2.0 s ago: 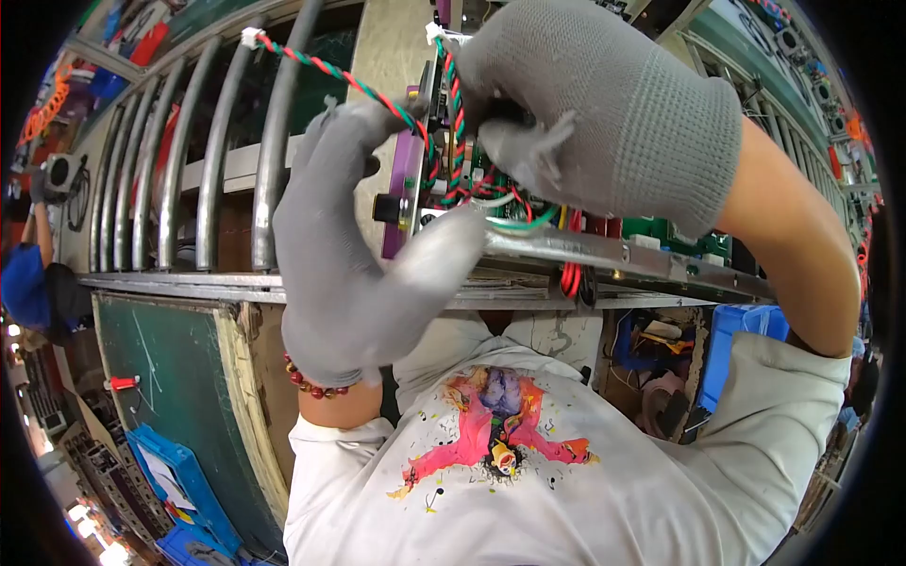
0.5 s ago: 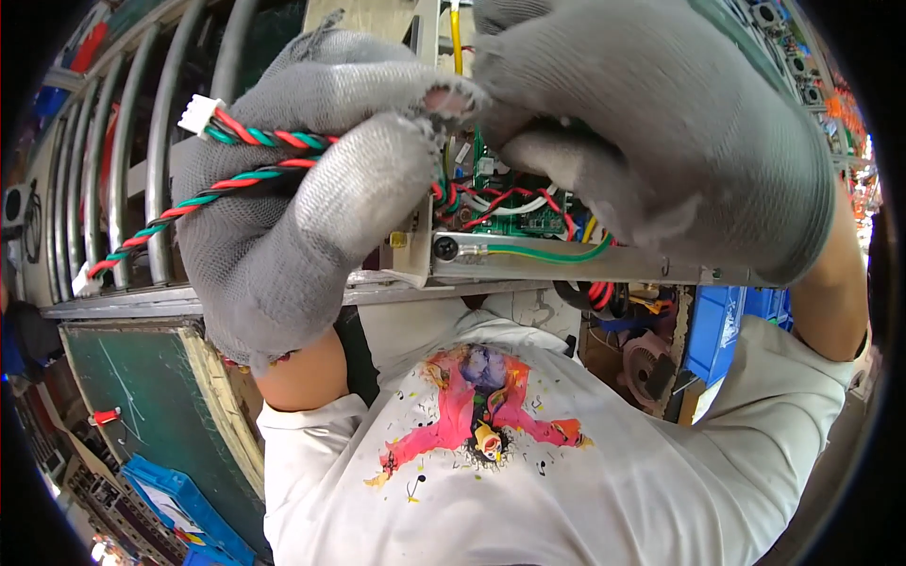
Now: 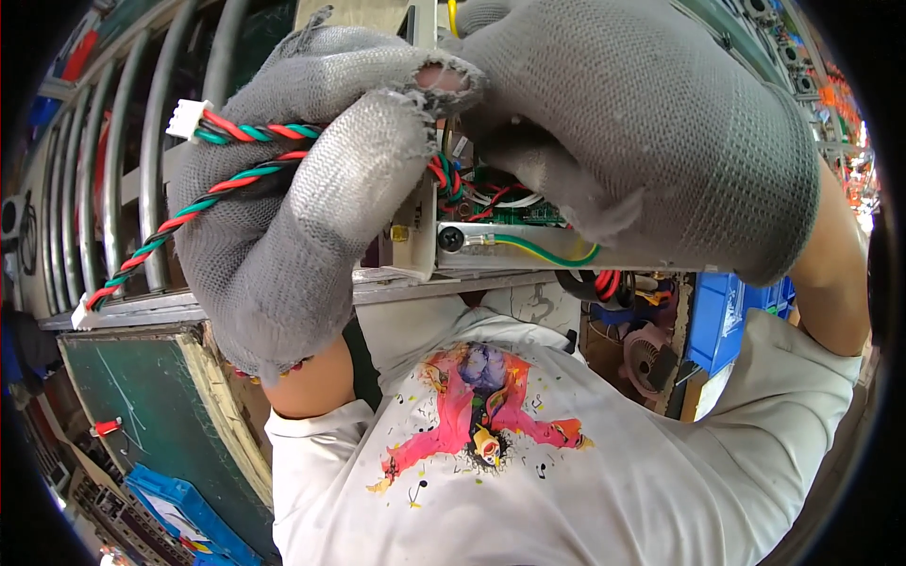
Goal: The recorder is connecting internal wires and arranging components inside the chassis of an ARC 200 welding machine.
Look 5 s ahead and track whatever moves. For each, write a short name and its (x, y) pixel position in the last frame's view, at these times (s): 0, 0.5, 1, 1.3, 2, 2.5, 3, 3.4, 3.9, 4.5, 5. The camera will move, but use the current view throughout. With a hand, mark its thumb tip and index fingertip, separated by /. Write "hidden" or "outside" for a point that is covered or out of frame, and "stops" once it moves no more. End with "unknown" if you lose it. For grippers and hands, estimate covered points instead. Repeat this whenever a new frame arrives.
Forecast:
twisted red-green-black cable with white connector: (198, 207) (210, 224) (211, 217) (215, 186) (171, 110) (210, 121) outside outside (496, 9) (508, 34) (487, 84)
twisted red-green-black cable with white connector: (269, 132) (277, 145) (267, 143) (290, 129) (504, 155) (504, 203) (501, 268) (584, 172) (584, 172) (601, 201) (470, 304)
left hand: (379, 145)/(401, 76) (380, 153)/(388, 75) (362, 164)/(341, 72) (425, 173)/(373, 69) (424, 85)/(416, 3) (449, 138)/(442, 90) outside (521, 36)/(508, 27) (483, 44)/(470, 20) (553, 151)/(566, 30) (481, 189)/(485, 143)
right hand: (546, 204)/(513, 152) (590, 184)/(552, 131) (827, 299)/(826, 287) (776, 193)/(771, 170) (696, 83)/(684, 58) (481, 40)/(464, 30) (602, 323)/(578, 329) outside (589, 13)/outside (604, 76)/(588, 55) (585, 79)/(574, 50)

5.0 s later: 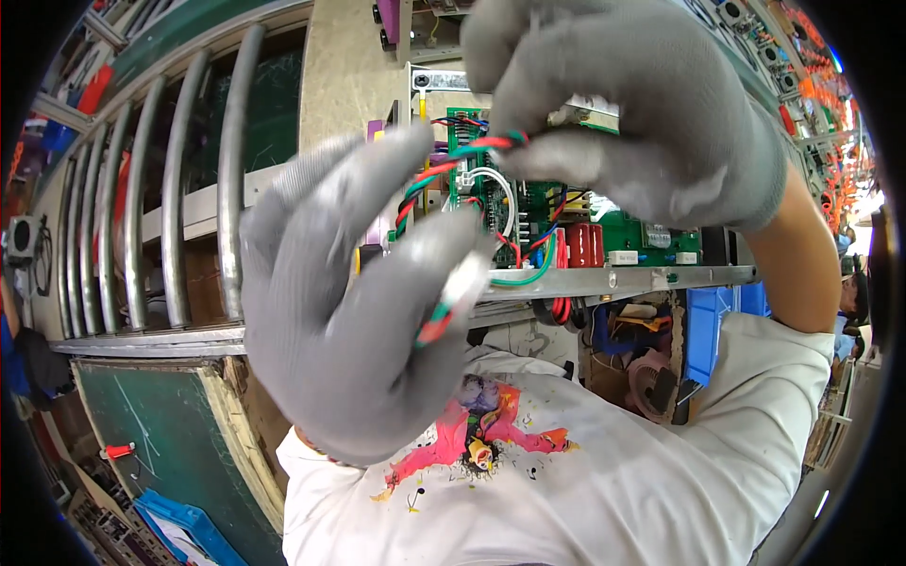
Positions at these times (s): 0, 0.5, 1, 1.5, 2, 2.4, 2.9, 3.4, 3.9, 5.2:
twisted red-green-black cable with white connector: (442, 167) (426, 168) (412, 170) (423, 173) (523, 221) (523, 213) (499, 211) (409, 179) hidden hidden
twisted red-green-black cable with white connector: (436, 323) (381, 396) (377, 392) (380, 395) (399, 434) (400, 438) (401, 433) (364, 402) hidden hidden
left hand: (446, 242)/(441, 212) (463, 346)/(432, 297) (451, 353)/(428, 301) (463, 347)/(433, 301) (452, 361)/(441, 339) (452, 373)/(451, 345) (457, 373)/(443, 332) (438, 341)/(419, 293) (494, 282)/(471, 184) (399, 288)/(458, 212)
right hand: (512, 153)/(504, 130) (473, 132)/(512, 132) (472, 111)/(442, 59) (472, 136)/(508, 136) (493, 210)/(500, 202) (497, 177)/(496, 167) (448, 161)/(444, 148) (494, 150)/(517, 146) (569, 115)/(574, 111) (598, 212)/(552, 193)

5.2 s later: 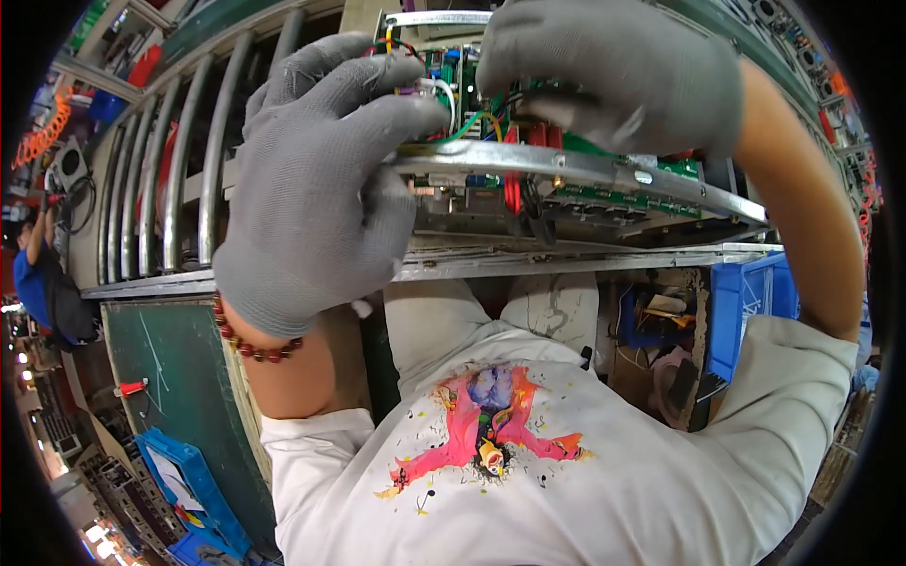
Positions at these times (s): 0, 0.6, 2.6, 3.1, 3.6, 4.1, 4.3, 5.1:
twisted red-green-black cable with white connector: hidden (340, 70) (409, 103) (416, 102) (423, 100) (427, 81) (425, 86) (401, 107)
left hand: (363, 161)/(417, 101) (315, 99)/(312, 69) (477, 185)/(440, 165) (476, 171)/(446, 160) (472, 191)/(452, 180) (502, 220)/(476, 180) (523, 245)/(516, 194) (495, 259)/(509, 203)
right hand: (552, 104)/(503, 87) (503, 60)/(457, 53) (442, 128)/(444, 100) (469, 146)/(460, 119) (504, 165)/(480, 132) (496, 160)/(452, 114) (506, 159)/(455, 104) (488, 154)/(452, 112)

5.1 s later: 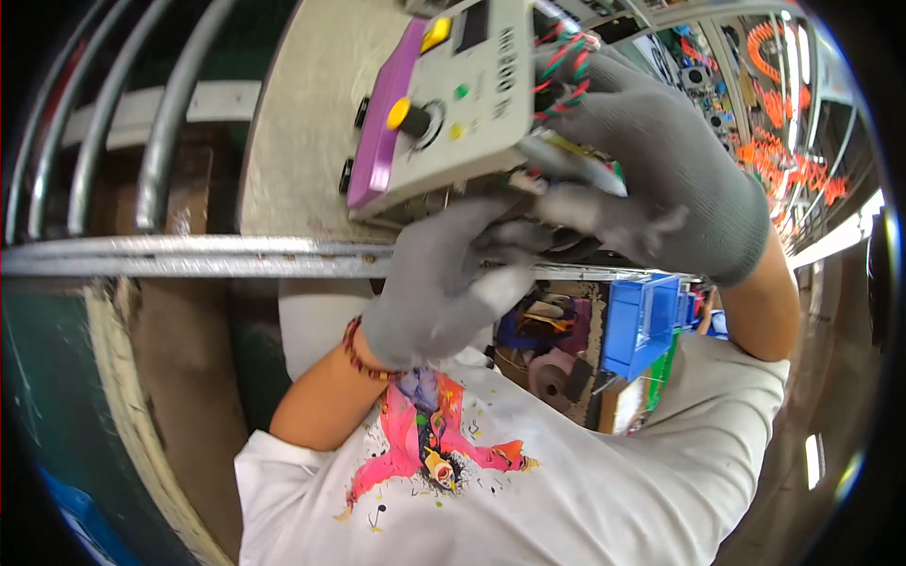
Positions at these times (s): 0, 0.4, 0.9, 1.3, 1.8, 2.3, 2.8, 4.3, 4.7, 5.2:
twisted red-green-black cable with white connector: (563, 102) (556, 100) (541, 78) (544, 93) (538, 110) (523, 125) (538, 113) (592, 109) (592, 109) (553, 130)
left hand: (522, 272)/(534, 217) (453, 224)/(482, 137) (474, 244)/(502, 207) (506, 224)/(525, 174) (517, 204)/(518, 159) (522, 190)/(516, 162) (518, 187)/(526, 166) (491, 211)/(509, 186) (474, 218)/(495, 197) (505, 207)/(515, 176)
right hand: (578, 177)/(556, 121) (608, 103)/(606, 51) (606, 82)/(593, 84) (596, 145)/(589, 155) (599, 144)/(585, 141) (576, 182)/(566, 154) (595, 144)/(569, 119) (667, 138)/(661, 128) (636, 85)/(634, 74) (608, 156)/(587, 146)

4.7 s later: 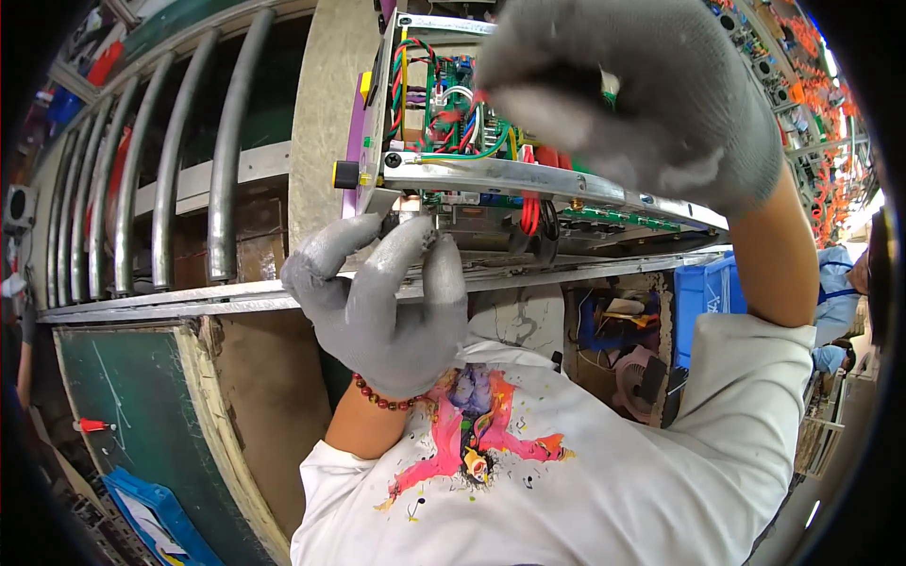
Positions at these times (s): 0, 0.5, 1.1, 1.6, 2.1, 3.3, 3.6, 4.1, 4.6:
twisted red-green-black cable with white connector: (450, 139) (456, 144) (460, 134) (463, 125) (457, 128) (503, 208) (496, 191) (484, 160) (471, 129)
left hand: (437, 240)/(428, 221) (469, 222)/(453, 194) (520, 214)/(480, 189) (503, 189)/(474, 170) (492, 189)/(472, 174) (496, 235)/(487, 213) (491, 225)/(480, 203) (477, 214)/(469, 195) (482, 219)/(474, 208)
right hand: (499, 62)/(490, 52) (524, 145)/(514, 141) (520, 127)/(536, 141) (509, 173)/(495, 156) (498, 152)/(497, 131) (561, 216)/(536, 199) (515, 211)/(523, 150) (491, 198)/(513, 164) (510, 189)/(533, 169)

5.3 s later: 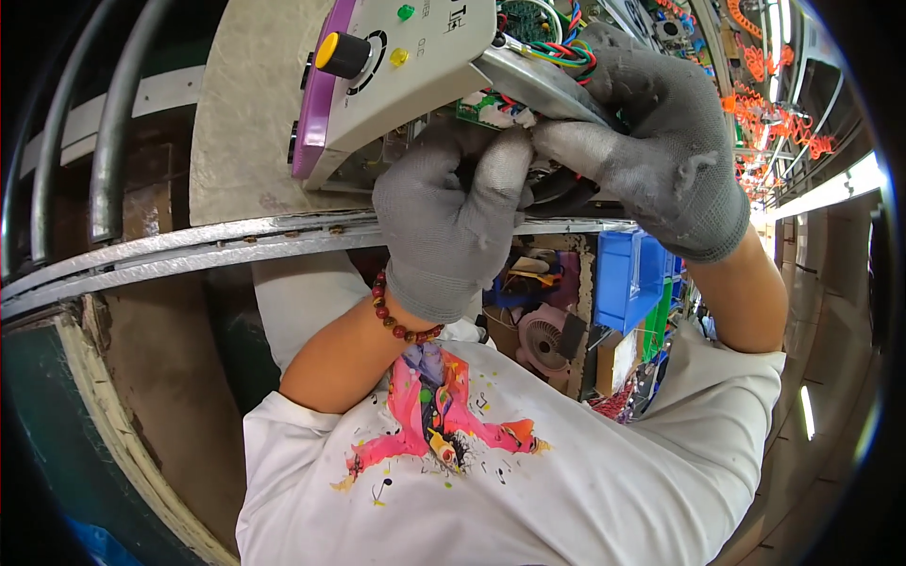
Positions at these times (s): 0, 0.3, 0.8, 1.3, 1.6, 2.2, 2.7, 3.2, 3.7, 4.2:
twisted red-green-black cable with white connector: (552, 54) (552, 54) (553, 53) (560, 52) (558, 55) (563, 53) (542, 55) (557, 56) (506, 47) (506, 47)
left hand: (516, 137)/(495, 143) (514, 137)/(502, 139) (529, 137)/(516, 137) (529, 136)/(518, 138) (523, 135)/(518, 140) (530, 135)/(513, 133) (501, 129)/(502, 135) (502, 173)/(517, 148) (465, 256)/(478, 227) outside
right hand: (550, 148)/(553, 116) (550, 144)/(558, 114) (564, 157)/(560, 97) (579, 164)/(573, 112) (575, 161)/(575, 122) (572, 147)/(560, 90) (536, 205)/(543, 184) (523, 197)/(537, 148) (673, 215)/(672, 159) (600, 28)/outside

